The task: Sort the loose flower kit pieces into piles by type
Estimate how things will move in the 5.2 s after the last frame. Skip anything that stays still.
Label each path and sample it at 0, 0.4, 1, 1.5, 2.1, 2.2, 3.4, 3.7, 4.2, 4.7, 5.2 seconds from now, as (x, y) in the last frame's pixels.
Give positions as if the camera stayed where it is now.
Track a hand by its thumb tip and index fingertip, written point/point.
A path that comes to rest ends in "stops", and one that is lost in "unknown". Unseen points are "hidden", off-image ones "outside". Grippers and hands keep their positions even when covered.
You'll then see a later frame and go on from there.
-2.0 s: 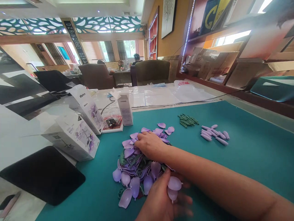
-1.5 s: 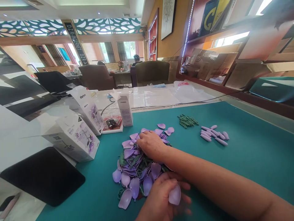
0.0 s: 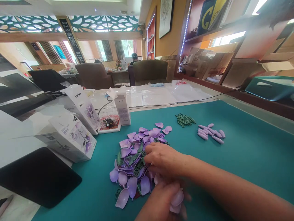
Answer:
bunch of pale lilac petals: (176, 200) (176, 200) (166, 185) (168, 191) (170, 189) (167, 186) hidden hidden (182, 206) (171, 193) (176, 202)
pale lilac petal: hidden hidden (146, 156) (168, 189) hidden hidden hidden hidden hidden hidden hidden
pale lilac petal: hidden hidden hidden hidden hidden hidden (159, 178) (159, 171) (161, 157) (172, 175) (176, 195)
left hand: (179, 178)/(181, 181) (181, 181)/(182, 185) (155, 161)/(172, 166) (168, 165)/(174, 172) (169, 170)/(177, 168) (167, 168)/(175, 168) (205, 219)/outside (202, 217)/outside (182, 173)/(192, 196) (160, 163)/(177, 175) (178, 174)/(185, 191)
right hand: (150, 167)/(152, 168) (149, 169)/(149, 172) (151, 156)/(150, 158) (160, 162)/(157, 166) (160, 157)/(158, 161) (161, 154)/(159, 158) (160, 178)/(161, 177) (159, 181)/(161, 179) (165, 161)/(164, 159) (172, 168)/(169, 172) (160, 161)/(157, 164)

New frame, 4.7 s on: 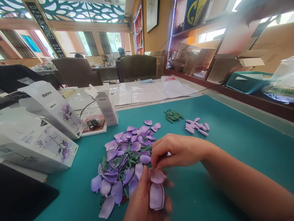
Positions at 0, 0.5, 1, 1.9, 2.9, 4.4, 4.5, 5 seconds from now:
bunch of pale lilac petals: (157, 195) (162, 203) (168, 214) (166, 211) (154, 192) hidden (162, 205) (152, 194)
pale lilac petal: (106, 188) (106, 188) (106, 188) (106, 188) (132, 168) hidden hidden hidden
narrow pale lilac petal: hidden hidden hidden (102, 216) (102, 216) (96, 220) (92, 217) (131, 161)
pale lilac petal: (157, 176) (162, 196) hidden hidden hidden hidden hidden hidden
left hand: (146, 164)/(163, 175) (164, 174)/(171, 191) (171, 184)/(176, 195) (170, 183)/(174, 188) (145, 163)/(156, 174) unknown
right hand: (156, 170)/(153, 174) (144, 163)/(141, 167) (104, 192)/(98, 198) (109, 179)/(104, 177) (138, 169)/(137, 172) (101, 213)/(106, 215) (98, 213)/(104, 212) (138, 162)/(136, 164)

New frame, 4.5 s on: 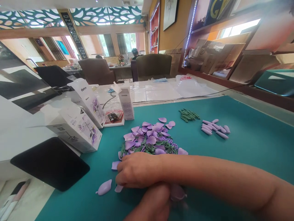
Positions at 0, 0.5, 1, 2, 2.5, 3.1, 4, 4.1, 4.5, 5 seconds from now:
bunch of pale lilac petals: (177, 193) (169, 180) (166, 178) hidden hidden (172, 188) (171, 179) (174, 181) (181, 194) (181, 195)
long pale lilac petal: (104, 187) (104, 187) (104, 187) (98, 194) (103, 197) (117, 166) (171, 172) (174, 174) hidden hidden
narrow pale lilac petal: (119, 188) (151, 149) (165, 165) hidden hidden hidden hidden hidden hidden hidden
left hand: (174, 172)/(177, 170) (170, 158)/(173, 158) (160, 152)/(169, 156) unknown
right hand: (123, 186)/(127, 187) (157, 151)/(155, 152) (167, 160)/(163, 162) (98, 197)/(100, 191) (101, 203)/(101, 198) (118, 170)/(115, 170) (169, 144)/(167, 147) (166, 139)/(165, 141) (140, 131)/(137, 133) (132, 135)/(131, 136)

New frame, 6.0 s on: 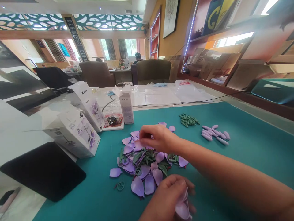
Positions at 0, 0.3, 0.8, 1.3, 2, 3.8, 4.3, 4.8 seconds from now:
bunch of pale lilac petals: (182, 206) (178, 195) (180, 192) (184, 196) (184, 199) (186, 202) (186, 203) (182, 199)
pale lilac petal: (139, 144) (170, 170) (176, 183) hidden hidden hidden hidden hidden
left hand: (190, 180)/(191, 187) (168, 159)/(184, 175) (172, 161)/(182, 175) (186, 179)/(185, 182) (187, 182)/(187, 185) (187, 180)/(190, 186) (188, 182)/(189, 187) (183, 175)/(186, 180)
right hand: (142, 141)/(141, 142) (168, 161)/(167, 165) (176, 144)/(172, 148) (145, 131)/(141, 133) (136, 141)/(132, 140) unknown

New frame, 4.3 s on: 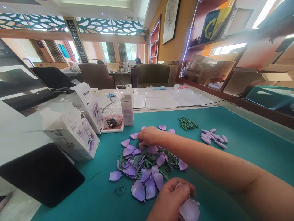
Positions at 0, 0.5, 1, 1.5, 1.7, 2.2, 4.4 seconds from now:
bunch of pale lilac petals: (188, 206) (184, 202) (176, 189) (181, 195) (183, 198) (193, 218) (184, 198)
pale lilac petal: hidden (143, 144) (168, 139) (177, 174) hidden hidden hidden
left hand: (189, 185)/(191, 190) (184, 178)/(187, 184) (167, 160)/(177, 168) unknown
right hand: (142, 145)/(141, 141) (142, 144)/(142, 143) (168, 141)/(168, 144) (178, 168)/(174, 166) (170, 153)/(168, 156) (122, 162)/(119, 165) (175, 167)/(174, 171)

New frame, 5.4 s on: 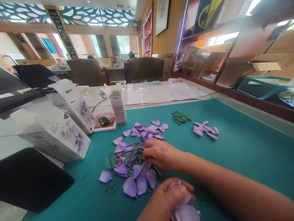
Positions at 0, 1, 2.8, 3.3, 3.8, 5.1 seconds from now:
bunch of pale lilac petals: (185, 206) (169, 186) hidden hidden (181, 196) (181, 196)
pale lilac petal: (147, 165) (168, 170) hidden hidden hidden hidden
left hand: (185, 186)/(188, 191) (154, 160)/(171, 166) unknown
right hand: (147, 160)/(147, 161) (168, 162)/(166, 163) (150, 138)/(143, 137) (150, 133)/(142, 133) (146, 150)/(138, 150) (153, 157)/(150, 155)

